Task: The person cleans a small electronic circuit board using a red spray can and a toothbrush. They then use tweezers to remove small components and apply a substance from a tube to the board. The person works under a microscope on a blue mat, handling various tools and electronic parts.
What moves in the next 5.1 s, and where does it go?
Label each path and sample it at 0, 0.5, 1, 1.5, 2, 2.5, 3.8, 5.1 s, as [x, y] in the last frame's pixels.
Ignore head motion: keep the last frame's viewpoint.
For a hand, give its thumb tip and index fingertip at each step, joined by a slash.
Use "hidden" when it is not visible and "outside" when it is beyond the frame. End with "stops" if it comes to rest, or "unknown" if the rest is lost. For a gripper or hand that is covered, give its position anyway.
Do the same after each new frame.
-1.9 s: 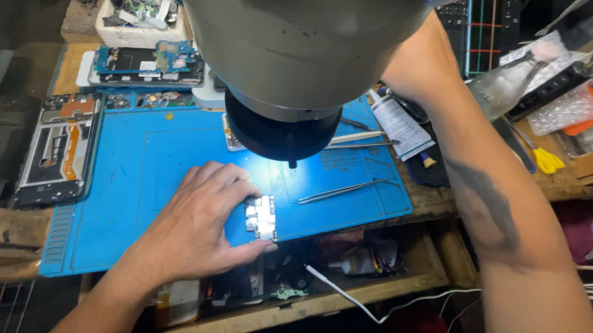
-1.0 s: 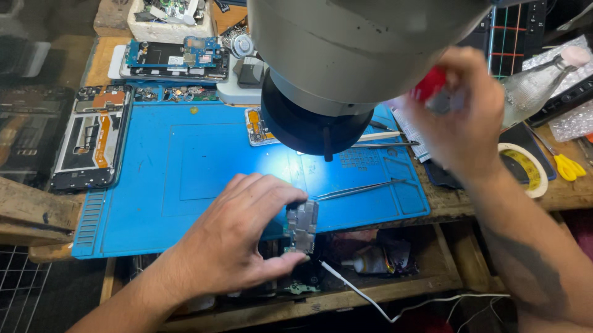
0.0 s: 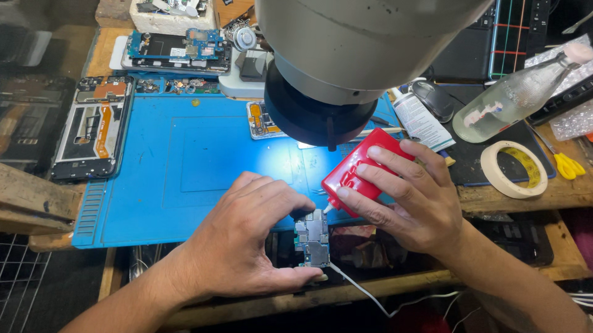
small phone circuit board with metal shields: [312, 239] [311, 240] [308, 234] [308, 234] [306, 232] [298, 220] [297, 208] [293, 205]
red fluid can with white nozzle: [367, 171] [366, 171] [367, 174] [366, 176] [364, 168] [421, 41] hidden hidden
left hand: [315, 274]/[311, 211] [313, 276]/[309, 213] [311, 270]/[305, 209] [311, 268]/[303, 207] [308, 266]/[303, 206] [297, 248]/[292, 199] [301, 237]/[301, 188] [297, 238]/[296, 184]
right hand: [354, 206]/[342, 196] [351, 207]/[339, 201] [347, 215]/[337, 210] [349, 218]/[337, 207] [350, 205]/[336, 191] [411, 41]/[424, 14] [387, 21]/[387, 6] [357, 204]/[360, 177]

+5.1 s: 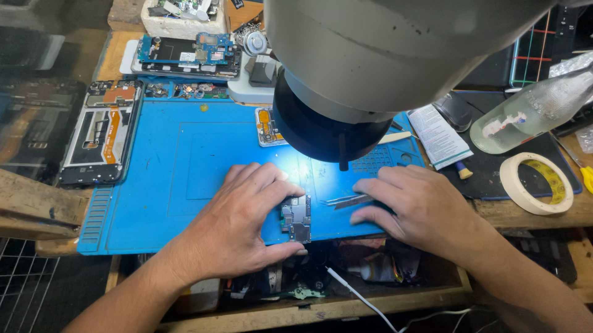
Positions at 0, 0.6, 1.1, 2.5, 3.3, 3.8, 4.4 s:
small thin metal blade: [350, 202] [327, 177] [321, 185] [312, 193] stops
right hand: [362, 217]/[366, 190] [341, 184]/[340, 172] [329, 191]/[321, 174] [318, 197]/[319, 187] [316, 198]/[317, 188] stops

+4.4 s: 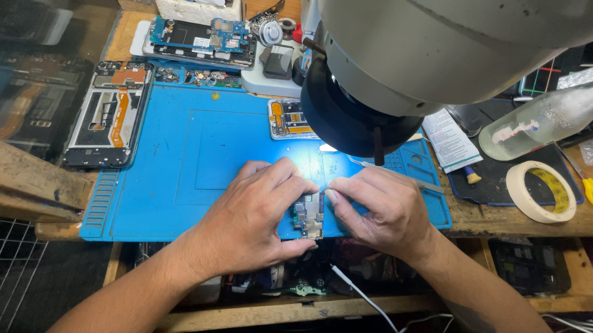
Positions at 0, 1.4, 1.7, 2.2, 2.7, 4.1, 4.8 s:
small thin metal blade: [326, 189] [333, 190] [341, 184] [334, 187] [329, 189] stops
right hand: [330, 194]/[333, 187] [334, 193]/[346, 189] [335, 192]/[347, 182] [340, 189]/[344, 179] [334, 190]/[342, 184] stops

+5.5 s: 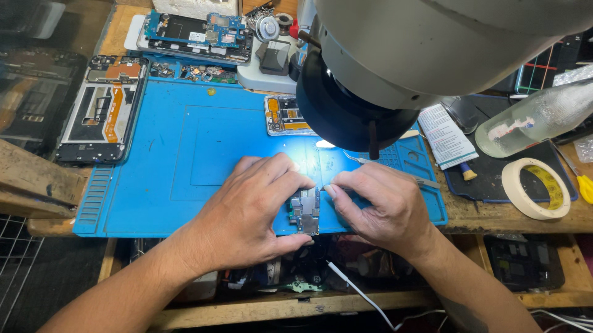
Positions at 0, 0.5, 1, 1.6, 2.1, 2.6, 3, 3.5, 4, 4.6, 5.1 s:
right hand: [330, 190]/[337, 185] [331, 190]/[337, 186] [331, 191]/[338, 186] [328, 194]/[337, 186] [324, 197]/[338, 187] [324, 210]/[339, 203] [332, 189]/[340, 182] [331, 190]/[338, 185] [330, 191]/[337, 185] [323, 195]/[336, 185] [323, 198]/[337, 189]

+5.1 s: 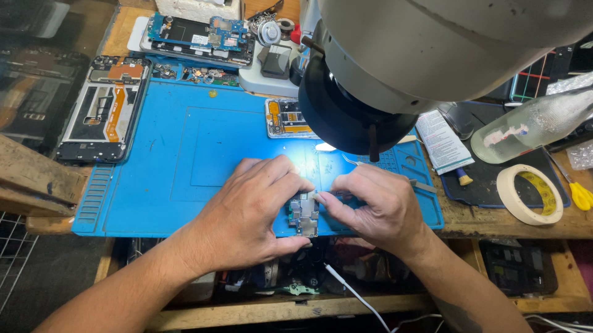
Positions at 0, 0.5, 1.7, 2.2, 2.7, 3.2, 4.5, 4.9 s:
right hand: [321, 200]/[335, 191] [332, 192]/[338, 188] [319, 196]/[335, 188] [320, 201]/[334, 193] [330, 192]/[337, 185] [327, 192]/[337, 185] [318, 204]/[333, 197] [328, 194]/[337, 186]

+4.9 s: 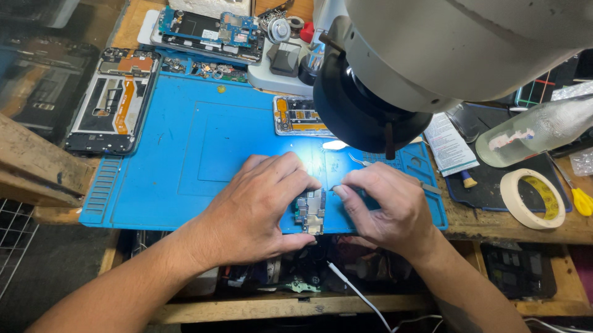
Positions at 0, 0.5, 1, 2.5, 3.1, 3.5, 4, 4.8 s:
right hand: [337, 192]/[346, 184] [334, 192]/[342, 185] [334, 192]/[342, 185] [326, 199]/[339, 193] [324, 210]/[339, 202] [324, 215]/[342, 207] [326, 216]/[345, 211] [329, 221]/[347, 213]

